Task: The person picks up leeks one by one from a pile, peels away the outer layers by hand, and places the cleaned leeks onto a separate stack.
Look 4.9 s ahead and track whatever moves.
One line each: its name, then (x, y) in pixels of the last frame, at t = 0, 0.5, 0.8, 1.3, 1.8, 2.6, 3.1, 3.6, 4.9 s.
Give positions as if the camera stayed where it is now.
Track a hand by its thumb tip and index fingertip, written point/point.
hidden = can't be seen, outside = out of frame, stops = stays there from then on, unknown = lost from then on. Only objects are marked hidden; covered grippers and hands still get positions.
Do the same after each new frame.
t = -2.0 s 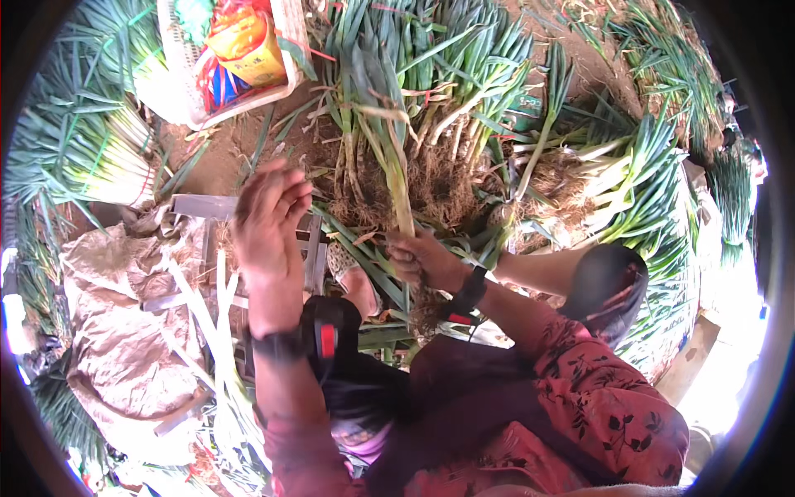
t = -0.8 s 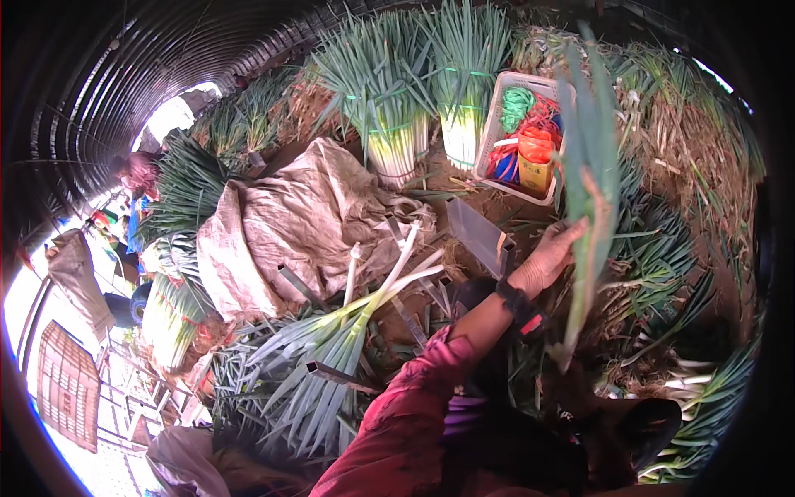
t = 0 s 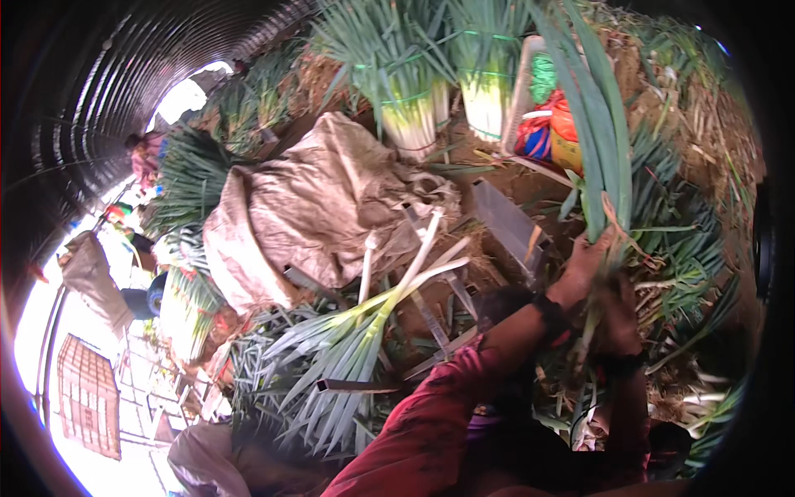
leek with long green leaves: (606, 252) (594, 252) (567, 256) (584, 261) (569, 250) (562, 237) (547, 189) (558, 181) (593, 233)
left hand: (609, 229)/(615, 232) (591, 227)/(601, 237) (558, 204)/(581, 219) (574, 196)/(595, 195) (554, 187)/(575, 185) (542, 177)/(552, 178) (558, 213)/(557, 209) (577, 200)/(566, 188) (581, 216)/(581, 220)
right hand: (601, 290)/(605, 269) (591, 299)/(590, 280) (579, 397)/(582, 384) (589, 308)/(596, 293) (550, 401)/(547, 399) (574, 369)/(580, 359) (562, 368)/(567, 358) (593, 341)/(602, 331) (593, 448)/(599, 441)

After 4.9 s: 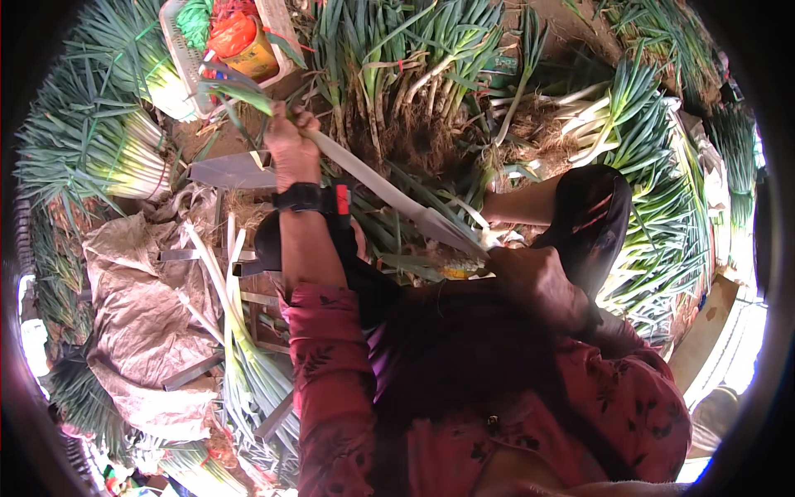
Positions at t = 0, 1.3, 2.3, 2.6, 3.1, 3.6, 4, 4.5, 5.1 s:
leek with long green leaves: (276, 112) (175, 331) hidden hidden hidden hidden hidden hidden hidden
thick leek with broad leaves: hidden hidden (330, 79) (330, 79) (330, 79) (321, 80) (344, 132) (353, 94) outside
thin leek: hidden hidden (334, 103) (335, 101) (307, 98) (308, 86) stops
left hand: (277, 101)/(281, 104) (157, 338)/(161, 326) (220, 127)/(229, 114) (229, 131)/(241, 121) (230, 136)/(240, 128) (232, 139)/(247, 131) (238, 119)/(248, 109) (326, 116)/(325, 127) (365, 57)/(352, 38)
right hand: (500, 272)/(497, 262) (444, 200)/(445, 196) (352, 137)/(358, 130) (347, 143)/(357, 129) (313, 176)/(318, 172) (315, 127)/(323, 136) (372, 212)/(375, 220) (375, 221)/(381, 234) (414, 227)/(402, 218)

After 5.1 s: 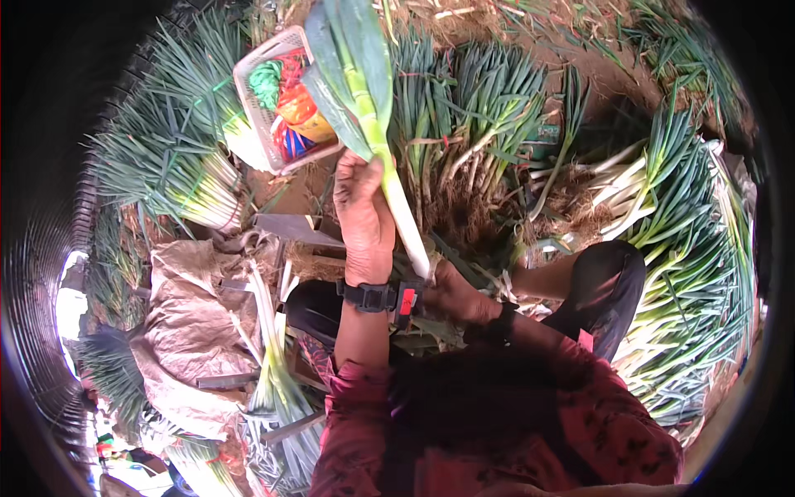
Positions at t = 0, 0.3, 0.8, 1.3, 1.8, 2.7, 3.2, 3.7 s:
thick leek with broad leaves: (376, 143) (379, 137) (447, 115) (385, 154) (349, 158) (303, 185) (328, 195) (323, 189)
left hand: (370, 163)/(364, 145) (378, 161)/(355, 134) (428, 206)/(440, 216) (428, 140)/(425, 148) (348, 155)/(394, 114) (387, 270)/(391, 256) (311, 169)/(346, 161) (307, 173)/(341, 168)
right hand: (415, 296)/(409, 288) (425, 273)/(423, 265) (456, 236)/(458, 226) (451, 262)/(454, 257) (463, 301)/(461, 298) (428, 320)/(417, 310) (399, 239)/(387, 243) (439, 255)/(432, 256)

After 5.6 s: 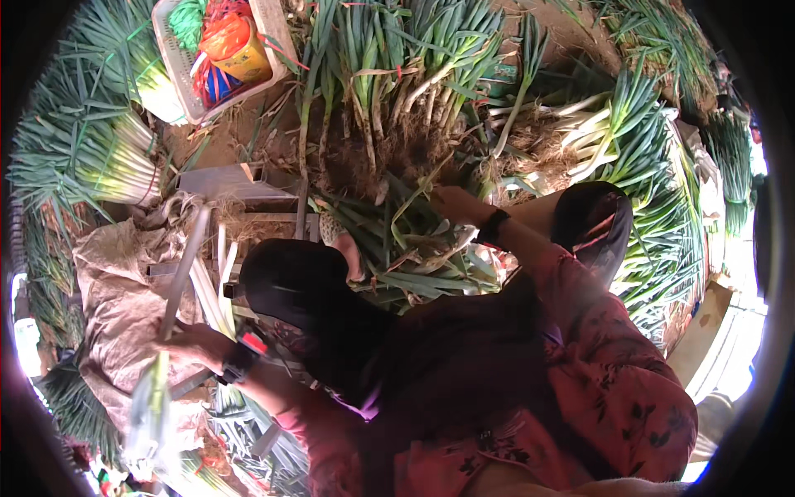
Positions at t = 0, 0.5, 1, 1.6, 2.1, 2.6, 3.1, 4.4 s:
long leek with bushy roots: (375, 99) (375, 99) (366, 96) (388, 104) (453, 145) (422, 94) (239, 107) (254, 112)
left hand: (159, 321)/(155, 318) (181, 130)/(196, 100) (199, 140)/(214, 125) (268, 116)/(279, 116) (350, 93)/(371, 85) (345, 61)/(348, 56) (190, 95)/(200, 80) (199, 104)/(211, 90)
right hand: (433, 201)/(432, 196) (397, 180)/(400, 184) (372, 122)/(380, 127) (399, 165)/(396, 171) (470, 249)/(466, 270) (392, 106)/(381, 101) (437, 241)/(433, 226) (439, 245)/(432, 233)

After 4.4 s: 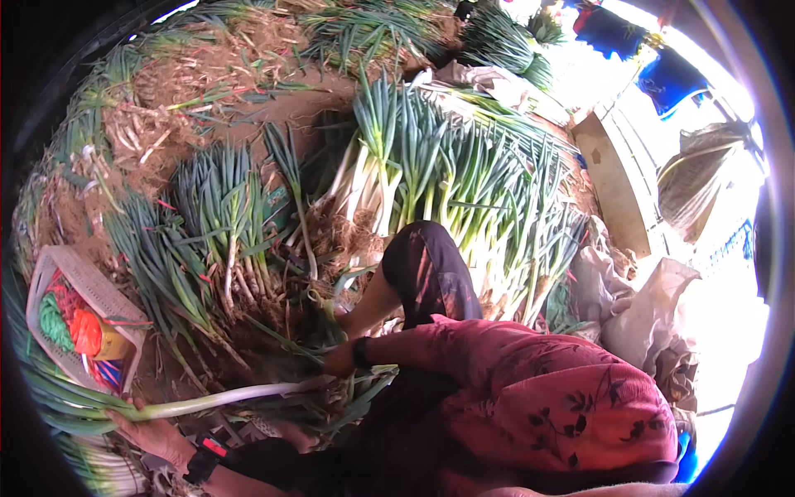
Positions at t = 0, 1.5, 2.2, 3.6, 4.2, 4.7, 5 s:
long leek with bushy roots: (139, 414) (134, 419) (124, 435) (123, 433) (122, 437) (136, 496) hidden
left hand: (112, 418)/(111, 401) (126, 396)/(126, 388) (120, 415)/(121, 407) (112, 429)/(113, 420) (119, 417)/(122, 414) (133, 451)/(128, 449) unknown
right hand: (334, 380)/(322, 376) (310, 419)/(303, 413) (259, 414)/(246, 400) (356, 382)/(345, 383) (253, 417)/(239, 418) (310, 389)/(294, 382) (335, 358)/(327, 355)

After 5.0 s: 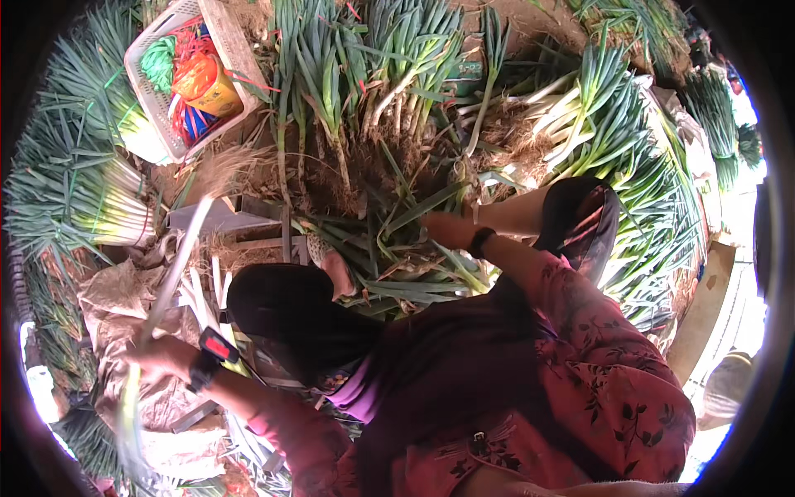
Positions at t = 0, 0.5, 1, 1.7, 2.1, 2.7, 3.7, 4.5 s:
leek with drooping leaves: (335, 134) (335, 134) (320, 129) (288, 114) (316, 169) (309, 158) (281, 174) (283, 174)
left hand: (123, 345)/(131, 343) (146, 213)/(150, 190) (192, 167)/(205, 148) (238, 149)/(249, 143) (279, 144)/(275, 146) (272, 126)/(280, 112) (228, 127)/(263, 117) (257, 129)/(255, 115)
right hand: (430, 234)/(426, 226) (395, 222)/(401, 219) (323, 188)/(332, 191) (314, 203)/(320, 211) (375, 299)/(372, 270) (329, 150)/(316, 150) (346, 234)/(341, 229) (317, 200)/(320, 186)

